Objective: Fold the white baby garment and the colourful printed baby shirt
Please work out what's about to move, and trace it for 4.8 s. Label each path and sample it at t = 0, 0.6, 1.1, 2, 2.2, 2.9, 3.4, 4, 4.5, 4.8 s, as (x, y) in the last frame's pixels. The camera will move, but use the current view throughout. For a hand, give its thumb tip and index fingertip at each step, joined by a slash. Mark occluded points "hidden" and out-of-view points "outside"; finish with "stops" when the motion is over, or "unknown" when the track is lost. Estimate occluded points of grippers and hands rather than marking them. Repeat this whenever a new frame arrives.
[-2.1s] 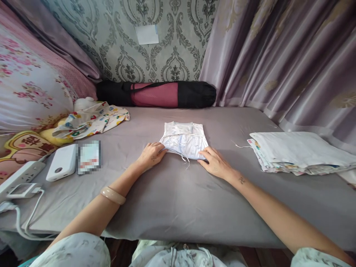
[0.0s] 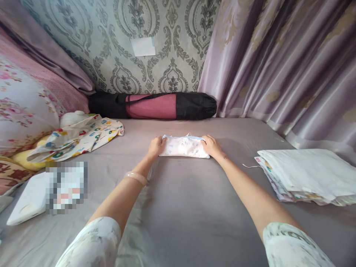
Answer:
left hand: (165, 139)/(164, 144) (163, 141)/(164, 141) (163, 143)/(164, 143) (169, 141)/(170, 141) (172, 144)/(172, 140) (174, 141)/(173, 135) (181, 147)/(181, 140) (182, 145)/(182, 140) (179, 144)/(179, 139) (178, 145)/(177, 139)
right hand: (202, 141)/(200, 140) (193, 137)/(189, 132) (188, 143)/(184, 138) (181, 148)/(179, 143) (180, 149)/(180, 142) (185, 143)/(184, 138) (184, 147)/(182, 140) stops

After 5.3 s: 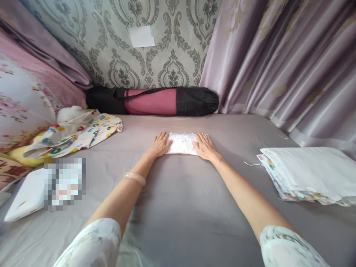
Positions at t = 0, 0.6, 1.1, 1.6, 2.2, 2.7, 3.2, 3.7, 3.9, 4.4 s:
left hand: (171, 140)/(168, 134) (168, 142)/(167, 137) (168, 143)/(167, 137) (167, 143)/(167, 137) (166, 143)/(166, 136) (162, 141)/(164, 135) (156, 138)/(159, 132) (154, 134)/(159, 132) (154, 134)/(159, 133) (169, 143)/(170, 136)
right hand: (194, 142)/(197, 135) (192, 141)/(193, 133) (191, 141)/(193, 135) (179, 142)/(179, 136) (171, 141)/(172, 134) (170, 141)/(171, 135) (161, 140)/(164, 133) (157, 143)/(157, 135) (157, 143)/(158, 134) (178, 141)/(178, 134)

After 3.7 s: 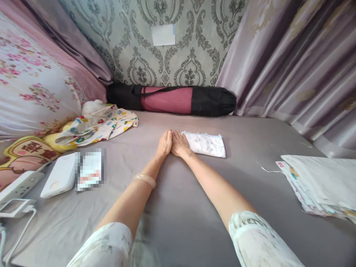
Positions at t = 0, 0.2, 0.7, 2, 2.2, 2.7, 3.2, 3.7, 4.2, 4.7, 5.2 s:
white baby garment: (199, 143) (199, 143) (199, 143) (199, 143) (199, 143) (199, 143) (197, 144) (198, 144) (197, 143) (203, 139) (201, 161)
left hand: (169, 131)/(173, 130) (170, 131)/(173, 131) (183, 142)/(183, 134) (185, 144)/(183, 137) (188, 139)/(187, 136) (190, 140)/(188, 133) (181, 135)/(183, 132) (182, 135)/(182, 134) (184, 131)/(184, 129) (181, 128)/(182, 125) (171, 153)/(178, 151)
right hand: (171, 141)/(171, 133) (171, 140)/(171, 132) (192, 141)/(192, 134) (202, 141)/(203, 136) (206, 139)/(208, 134) (209, 140)/(210, 135) (215, 138)/(210, 136) (215, 138)/(209, 134) (214, 137)/(210, 134) (225, 133)/(221, 130) (231, 164)/(221, 162)

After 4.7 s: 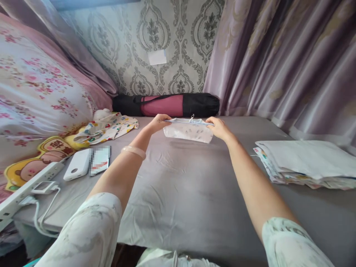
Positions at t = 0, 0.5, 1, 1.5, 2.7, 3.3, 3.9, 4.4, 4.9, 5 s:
white baby garment: (189, 131) (187, 146) (187, 154) stops
left hand: (172, 124)/(173, 122) (164, 143)/(170, 143) (158, 161)/(169, 160) (183, 150)/(184, 146) (177, 151)/(175, 144) (180, 151)/(179, 145) (186, 151)/(185, 145) (182, 151)/(182, 146) (167, 150)/(166, 144) (167, 150)/(166, 144)
right hand: (207, 126)/(204, 124) (211, 148)/(204, 148) (213, 166)/(201, 165) (185, 151)/(184, 145) (199, 152)/(202, 146) (194, 151)/(197, 145) (188, 150)/(189, 144) (188, 150)/(188, 144) (180, 150)/(182, 143) (180, 150)/(182, 143)

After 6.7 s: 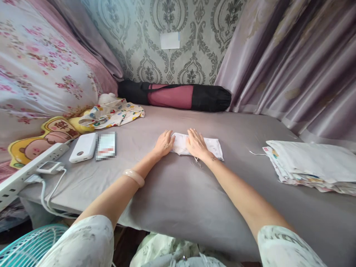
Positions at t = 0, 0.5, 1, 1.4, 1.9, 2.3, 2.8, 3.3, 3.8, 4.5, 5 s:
white baby garment: (195, 146) (195, 146) (195, 146) (195, 146) (195, 146) (195, 146) (195, 146) (195, 146) (195, 146) (193, 146) (203, 143)
left hand: (174, 136)/(174, 131) (191, 144)/(191, 138) (191, 142)/(191, 136) (192, 144)/(191, 138) (186, 141)/(186, 135) unknown
right hand: (187, 138)/(188, 131) (194, 145)/(192, 138) (199, 143)/(199, 136) (199, 145)/(199, 138) (206, 144)/(208, 137) (207, 145)/(209, 140) (197, 144)/(196, 136) (198, 144)/(197, 137) (223, 145)/(224, 150) (213, 147)/(215, 144) (220, 148)/(224, 148)

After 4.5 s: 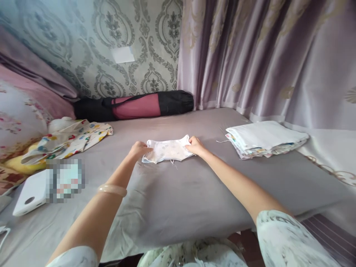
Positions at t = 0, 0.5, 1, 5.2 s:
white baby garment: (168, 150) (173, 145) (222, 128) hidden
left hand: (152, 150)/(148, 151) (160, 138)/(155, 141) unknown
right hand: (186, 146)/(188, 143) (192, 145)/(195, 144) (251, 125)/(252, 124) unknown

